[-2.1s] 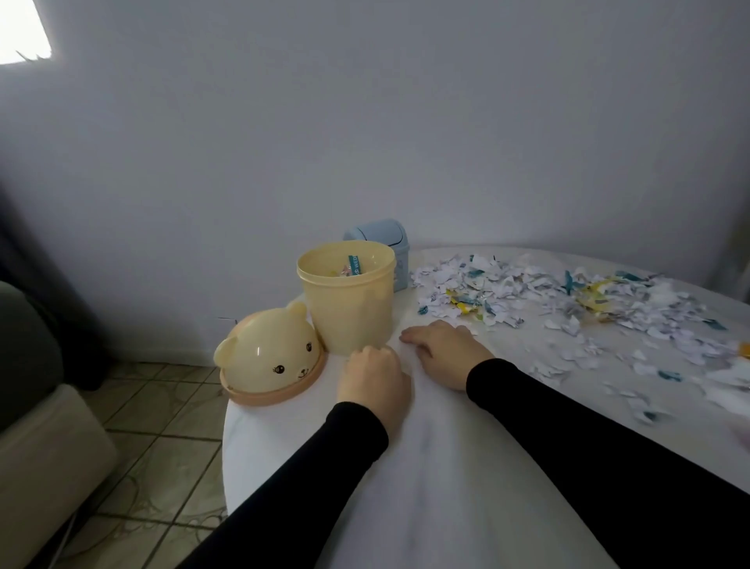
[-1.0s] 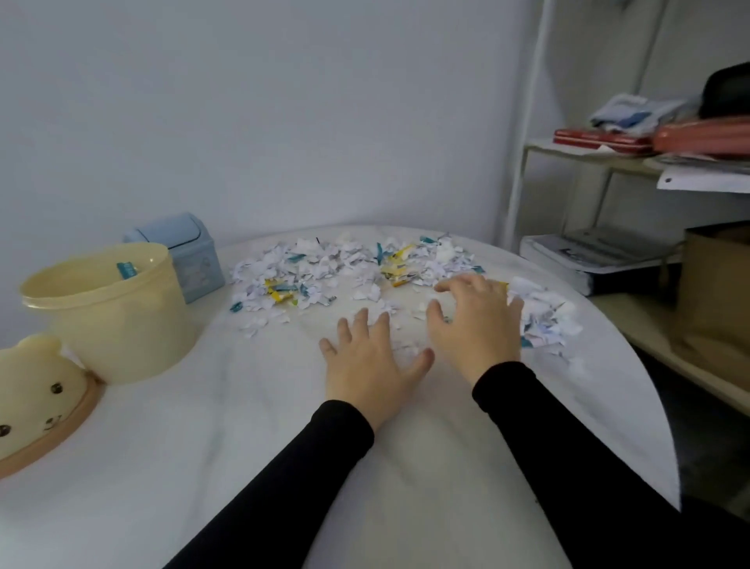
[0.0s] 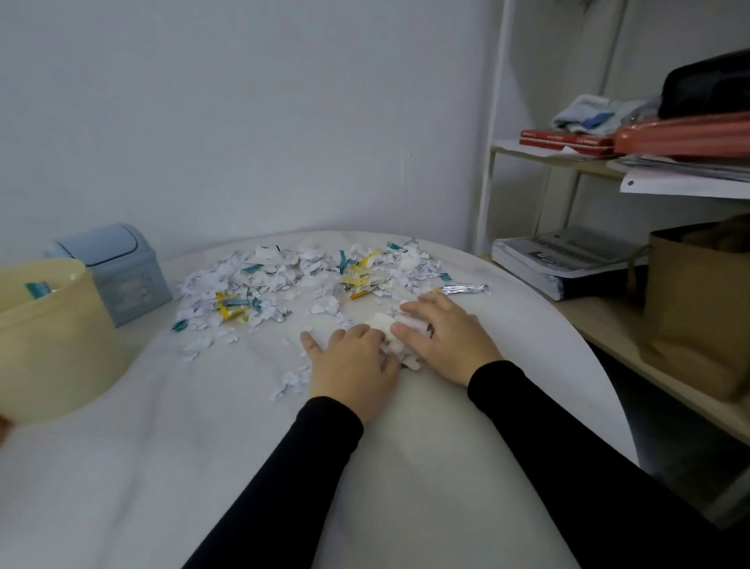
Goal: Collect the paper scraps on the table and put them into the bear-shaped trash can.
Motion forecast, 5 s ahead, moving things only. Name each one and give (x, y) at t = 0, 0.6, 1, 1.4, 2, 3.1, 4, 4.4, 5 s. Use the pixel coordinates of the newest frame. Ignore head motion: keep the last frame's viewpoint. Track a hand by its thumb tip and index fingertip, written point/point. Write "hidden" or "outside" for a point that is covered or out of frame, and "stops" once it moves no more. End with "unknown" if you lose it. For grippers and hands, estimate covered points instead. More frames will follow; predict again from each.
bunch of crumpled white paper scraps: (396, 334) (389, 337) (362, 337) (353, 335) (345, 332) (344, 329) (319, 334) (301, 309) (123, 252)
left hand: (388, 344)/(382, 341) (387, 337)/(358, 313) (339, 339)/(323, 305) (345, 350)/(328, 323) (335, 345)/(320, 308) (339, 333)/(326, 304) (318, 335)/(297, 322) (284, 313)/(289, 299) (133, 257)/(93, 272)
right hand: (392, 321)/(401, 304) (386, 301)/(392, 303) (388, 309)/(404, 295) (366, 314)/(368, 293) (355, 315)/(357, 286) (342, 342)/(350, 298) (335, 317)/(375, 338) (313, 279)/(346, 309) (154, 193)/(194, 239)

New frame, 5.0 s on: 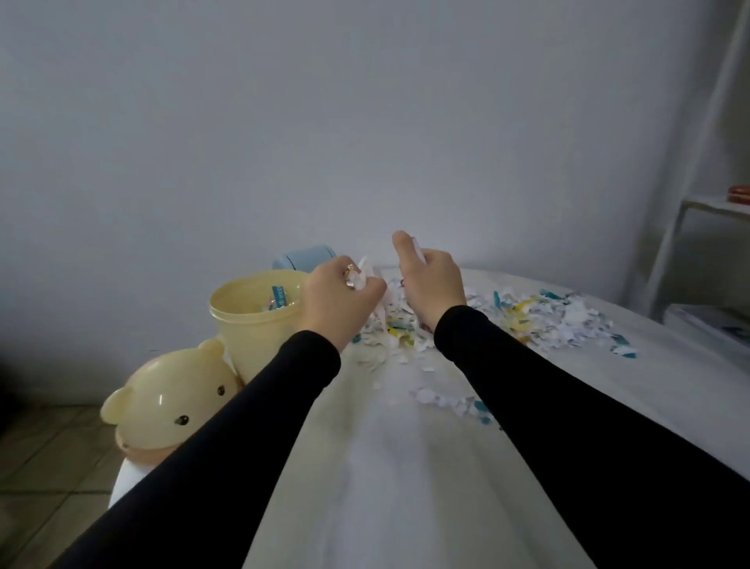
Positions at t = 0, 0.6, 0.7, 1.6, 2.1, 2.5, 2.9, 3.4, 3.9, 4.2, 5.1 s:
yellow trash can body: (260, 325) (260, 325) (260, 325) (260, 325) (260, 325) (260, 325) (260, 325) (260, 325) (279, 336) (277, 336) (268, 335)
bunch of crumpled white paper scraps: (373, 277) (265, 245) (259, 250) (265, 264) (269, 292) (270, 298) (271, 298) (273, 293) (273, 293) (268, 294) (267, 290)
left hand: (369, 280)/(352, 290) (260, 242)/(256, 224) (256, 248)/(261, 245) (248, 253)/(264, 261) (262, 271)/(270, 276) (275, 278)/(267, 270) (250, 291)/(250, 276) (273, 276)/(251, 256) (305, 326)/(215, 276) (303, 323)/(217, 279) (465, 405)/(397, 347)
right hand: (397, 232)/(422, 273) (286, 174)/(295, 213) (268, 184)/(278, 223) (246, 275)/(249, 244) (266, 264)/(255, 250) (279, 275)/(279, 251) (288, 272)/(286, 271) (301, 273)/(321, 285) (308, 295)/(312, 313) (279, 270)/(278, 273) (469, 390)/(470, 360)

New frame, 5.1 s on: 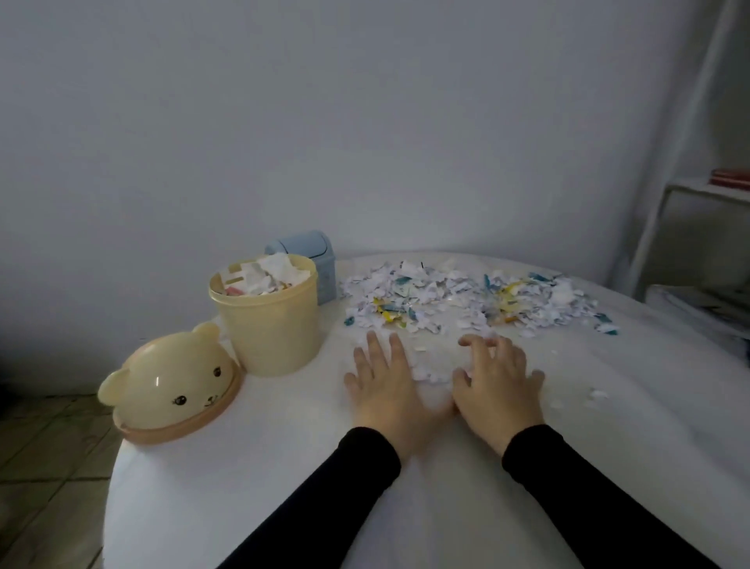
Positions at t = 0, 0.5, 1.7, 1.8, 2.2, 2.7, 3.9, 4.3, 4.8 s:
bunch of white, yellow and teal paper scraps: (533, 302) (533, 302) (515, 306) (510, 309) (498, 325) (492, 328) (487, 329) stops
left hand: (457, 381)/(391, 328) (489, 363)/(471, 328) (528, 320)/(519, 313) (520, 321)/(511, 315) (497, 327)/(474, 299) (492, 333)/(466, 310) (495, 337)/(478, 325) (472, 324)/(464, 331) (475, 320)/(459, 326)
right hand: (461, 367)/(462, 339) (488, 360)/(479, 331) (533, 301)/(526, 293) (529, 308)/(522, 299) (521, 307)/(521, 302) (517, 313)/(521, 302) (500, 321)/(511, 320) (485, 332)/(487, 310) (495, 332)/(513, 337)

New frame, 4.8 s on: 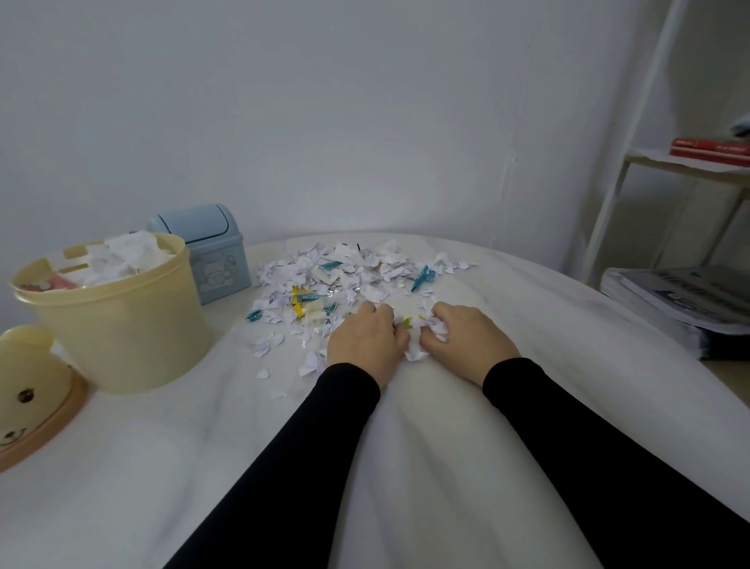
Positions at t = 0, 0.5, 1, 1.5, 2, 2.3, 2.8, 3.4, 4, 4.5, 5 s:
bunch of white, yellow and teal paper scraps: (416, 330) (413, 301) (364, 237) (285, 220) (228, 112) (108, 96) (105, 216) (120, 240) (125, 261) (158, 264) (154, 257)
left hand: (399, 314)/(383, 321) (372, 289)/(371, 279) (310, 236)/(304, 270) (247, 228)/(240, 254) (145, 51)/(138, 84) (21, 46)/outside (89, 231)/(116, 231) (95, 226)/(119, 216) (88, 218)/(125, 221) (110, 244)/(136, 265) (172, 273)/(180, 247)
right hand: (423, 327)/(443, 333) (451, 298)/(464, 320) (408, 213)/(430, 236) (325, 192)/(341, 218) (283, 128)/(294, 165) (166, 94)/(175, 127) (84, 197)/(96, 218) (108, 217)/(126, 236) (84, 241)/(95, 220) (162, 241)/(190, 242) (188, 232)/(191, 266)

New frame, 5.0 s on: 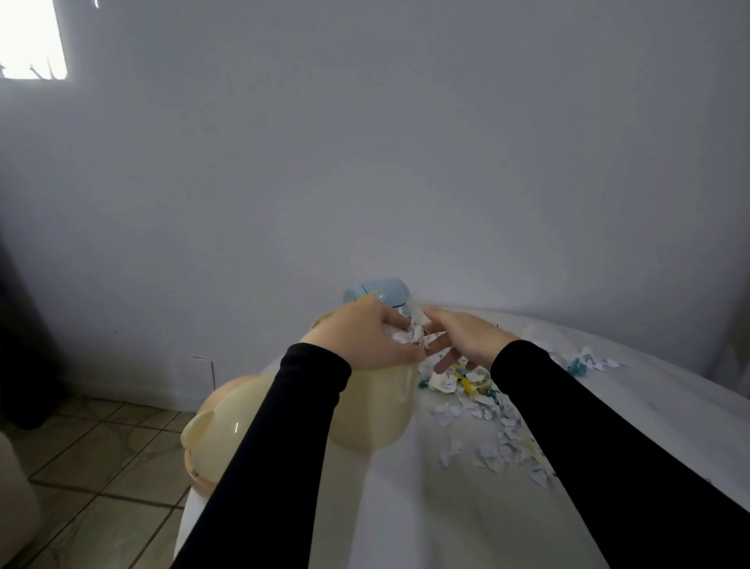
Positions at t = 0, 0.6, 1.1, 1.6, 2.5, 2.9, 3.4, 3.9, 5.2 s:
yellow trash can body: (369, 392) (369, 392) (369, 392) (369, 392) (369, 392) (362, 384) (367, 380) (362, 379) (359, 371)
bear-face lid: (230, 427) (230, 427) (230, 427) (230, 427) (230, 427) (230, 427) (230, 427) (230, 427) (261, 431)
bunch of white, yellow and teal paper scraps: (404, 331) (387, 337) (394, 332) (390, 336) (370, 336) (373, 336) (376, 335) (393, 331) (374, 344)
left hand: (428, 348)/(415, 324) (390, 333)/(388, 337) (411, 356)/(403, 343) (384, 333)/(375, 337) (356, 322)/(336, 334) (356, 288)/(364, 303) (354, 299)/(341, 337) (378, 339)/(382, 337) (326, 447)/(243, 380)
right hand: (426, 313)/(418, 339) (387, 319)/(376, 309) (430, 407)/(418, 372) (435, 368)/(433, 378) (395, 329)/(398, 343) (372, 349)/(395, 306) (353, 386)/(387, 324) (336, 378)/(404, 318) (322, 405)/(414, 346)

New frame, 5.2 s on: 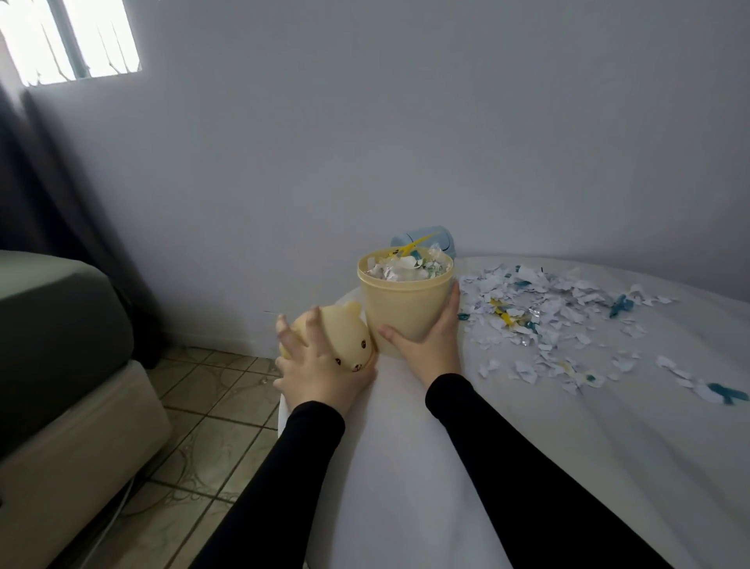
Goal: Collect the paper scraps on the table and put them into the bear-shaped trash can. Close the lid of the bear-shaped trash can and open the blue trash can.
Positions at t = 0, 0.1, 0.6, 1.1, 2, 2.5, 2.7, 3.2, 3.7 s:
yellow trash can body: (407, 303) (407, 304) (422, 303) (418, 300) (401, 313) (402, 318) stops
bear-face lid: (332, 340) (331, 340) (361, 266) (408, 224) (397, 224) (401, 246) stops
left hand: (382, 358)/(314, 307) (383, 352)/(312, 308) (415, 301)/(317, 245) (458, 253)/(367, 187) (430, 239)/(369, 192) (427, 279)/(374, 206) (430, 281)/(367, 204) (437, 280)/(377, 209) (433, 282)/(369, 209)
right hand: (377, 329)/(455, 281) (378, 328)/(454, 281) (374, 329)/(447, 274) (380, 328)/(449, 276) (381, 338)/(441, 283) stops

